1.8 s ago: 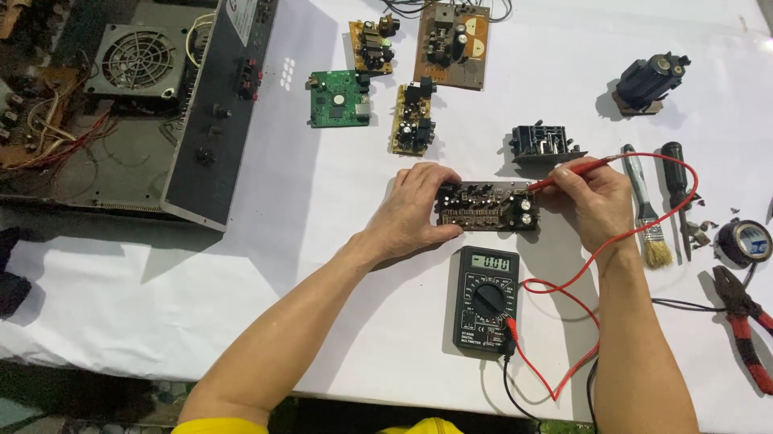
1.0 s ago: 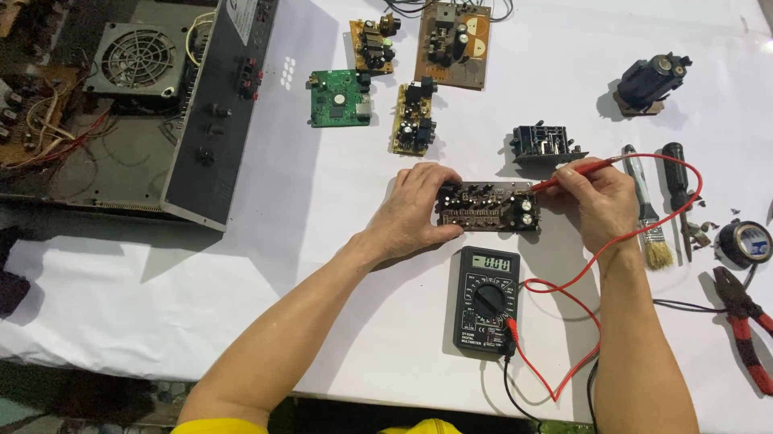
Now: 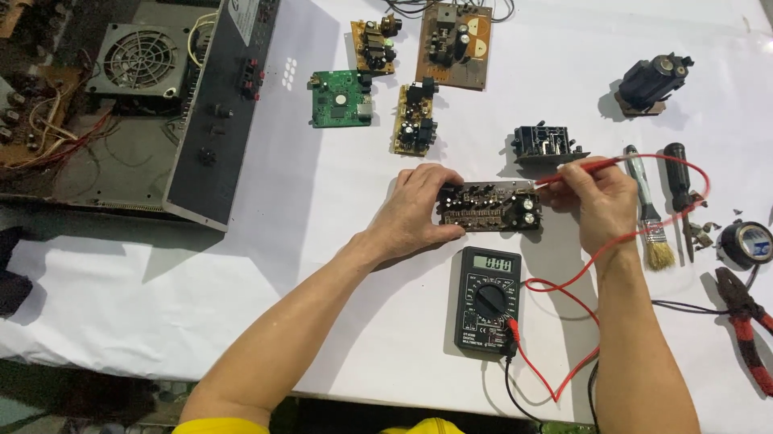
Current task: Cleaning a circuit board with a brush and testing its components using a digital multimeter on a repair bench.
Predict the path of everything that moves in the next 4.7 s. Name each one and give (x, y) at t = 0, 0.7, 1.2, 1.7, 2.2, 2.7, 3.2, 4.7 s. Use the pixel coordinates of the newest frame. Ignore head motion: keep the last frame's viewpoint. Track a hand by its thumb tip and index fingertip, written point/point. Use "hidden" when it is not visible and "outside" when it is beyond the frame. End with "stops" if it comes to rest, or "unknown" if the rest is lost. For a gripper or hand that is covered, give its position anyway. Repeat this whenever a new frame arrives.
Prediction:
red multimeter probe: (579, 170) (556, 177) (549, 181) (554, 179) (551, 179) (550, 179) (547, 180) (544, 182)
right hand: (565, 165)/(563, 172) (527, 178)/(525, 181) (527, 179)/(533, 184) (533, 176)/(536, 181) (530, 176)/(536, 182) (532, 175)/(534, 181) (527, 179)/(529, 181) (519, 178)/(522, 181)

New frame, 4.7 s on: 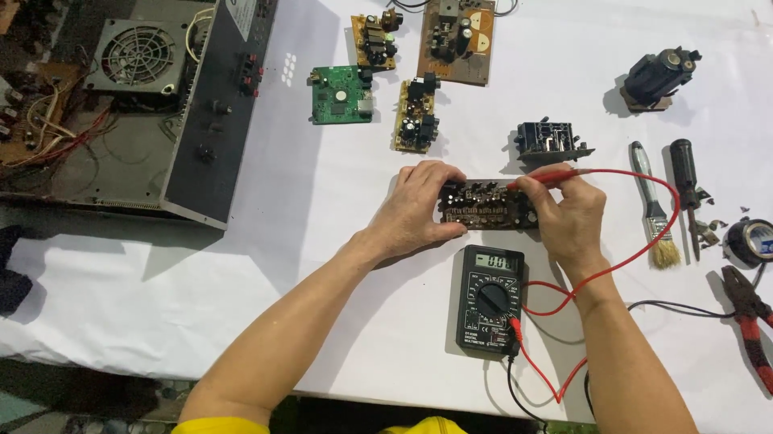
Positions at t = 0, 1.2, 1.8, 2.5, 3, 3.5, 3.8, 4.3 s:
right hand: (520, 174)/(524, 177) (528, 174)/(533, 180) (519, 177)/(528, 184) (526, 174)/(533, 183) (530, 172)/(540, 182) (526, 170)/(536, 181) (534, 169)/(540, 180) (524, 172)/(530, 180)

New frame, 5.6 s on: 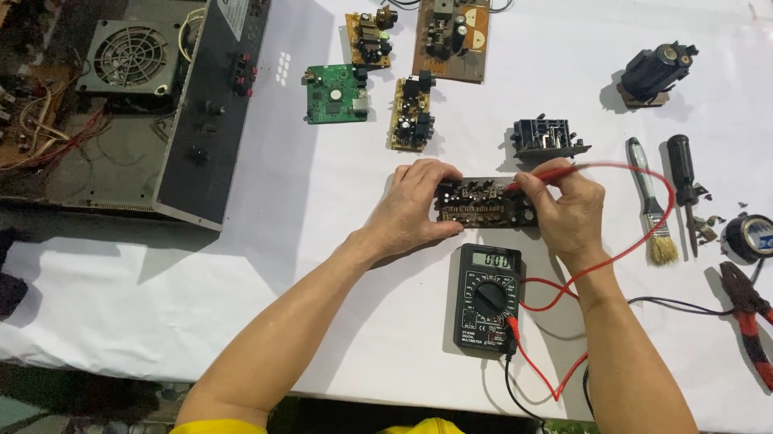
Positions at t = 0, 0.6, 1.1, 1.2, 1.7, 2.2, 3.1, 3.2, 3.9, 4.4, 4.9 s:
red multimeter probe: (545, 177) (547, 176) (572, 167) (570, 167) (553, 171) (546, 173) (550, 171) (553, 171) (552, 170) (554, 170) (561, 168)
right hand: (523, 173)/(528, 181) (524, 170)/(530, 178) (550, 157)/(546, 171) (554, 156)/(550, 168) (533, 168)/(532, 174) (528, 168)/(532, 175) (530, 165)/(533, 174) (533, 162)/(536, 174) (535, 165)/(536, 172) (534, 165)/(537, 174) (539, 163)/(542, 172)

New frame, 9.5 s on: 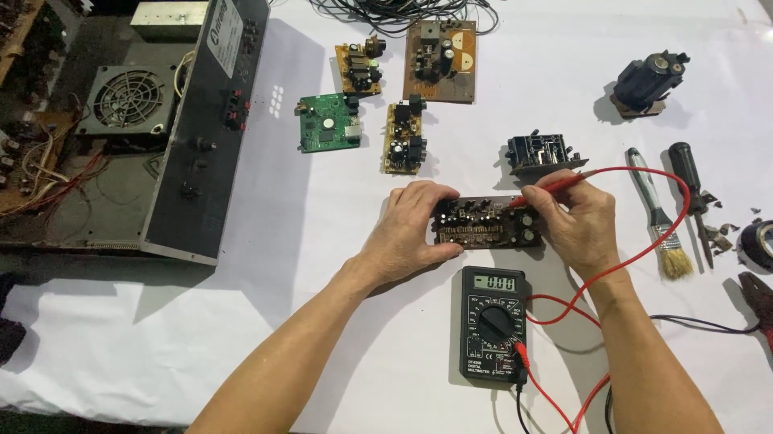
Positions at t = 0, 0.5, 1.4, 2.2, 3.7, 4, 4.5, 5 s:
red multimeter probe: (548, 189) (557, 187) (546, 189) (545, 189) (546, 192) (622, 169) (571, 191) (566, 185)
right hand: (527, 186)/(534, 192) (531, 183)/(537, 191) (525, 187)/(531, 192) (527, 186)/(533, 192) (528, 188)/(532, 191) (609, 156)/(602, 172) (546, 192)/(554, 208) (557, 176)/(551, 188)

